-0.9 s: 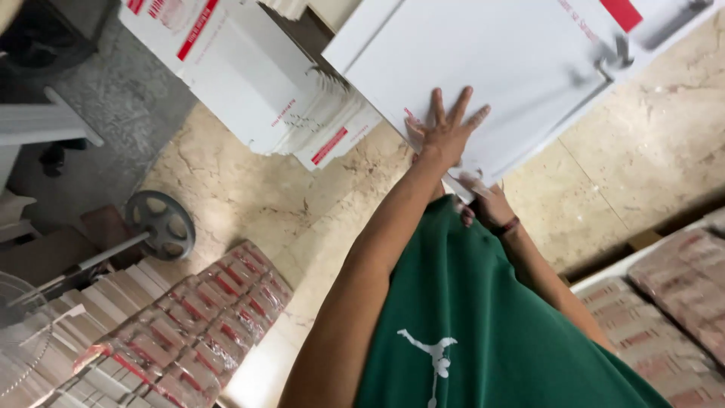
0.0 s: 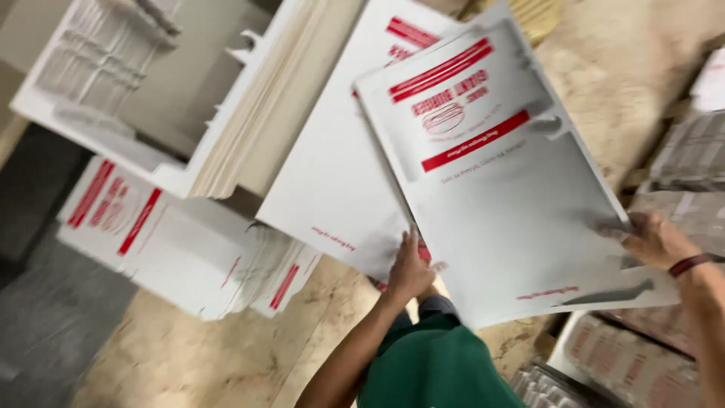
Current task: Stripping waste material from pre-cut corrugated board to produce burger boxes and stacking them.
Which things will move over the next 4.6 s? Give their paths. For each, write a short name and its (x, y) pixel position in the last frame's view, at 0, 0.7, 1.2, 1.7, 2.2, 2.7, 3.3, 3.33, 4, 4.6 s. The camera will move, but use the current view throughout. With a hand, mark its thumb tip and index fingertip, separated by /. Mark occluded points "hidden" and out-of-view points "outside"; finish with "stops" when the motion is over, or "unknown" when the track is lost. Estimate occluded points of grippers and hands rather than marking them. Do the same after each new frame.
bunch of pre-cut white burger box sheets with red print: (504, 181) (541, 179) (455, 132) (401, 141) (405, 141) (397, 144) (401, 135) (400, 134) (398, 127) (399, 125)
left hand: (440, 257)/(408, 221) (344, 164)/(351, 153) (319, 237)/(291, 232) (310, 222)/(271, 236) (362, 233)/(327, 245) (503, 71)/(465, 40) (493, 76)/(470, 46) (493, 76)/(473, 48) (503, 76)/(476, 49) (509, 81)/(480, 50)

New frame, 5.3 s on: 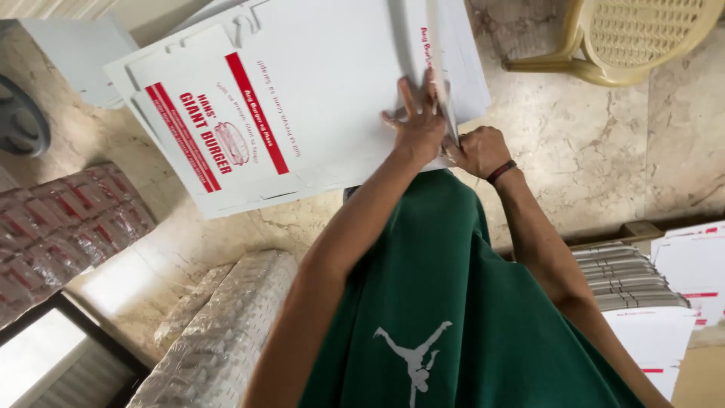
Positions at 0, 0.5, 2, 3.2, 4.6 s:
bunch of pre-cut white burger box sheets with red print: (292, 102) (294, 100) (309, 95) (329, 96) (305, 111)
left hand: (434, 140)/(447, 80) (419, 126)/(434, 88) (215, 188)/(219, 183) (240, 207)/(228, 205) (314, 163)/(317, 112)
right hand: (444, 137)/(472, 157) (485, 140)/(455, 155) (411, 149)/(412, 147) (388, 155)/(386, 150) (328, 170)/(325, 202)

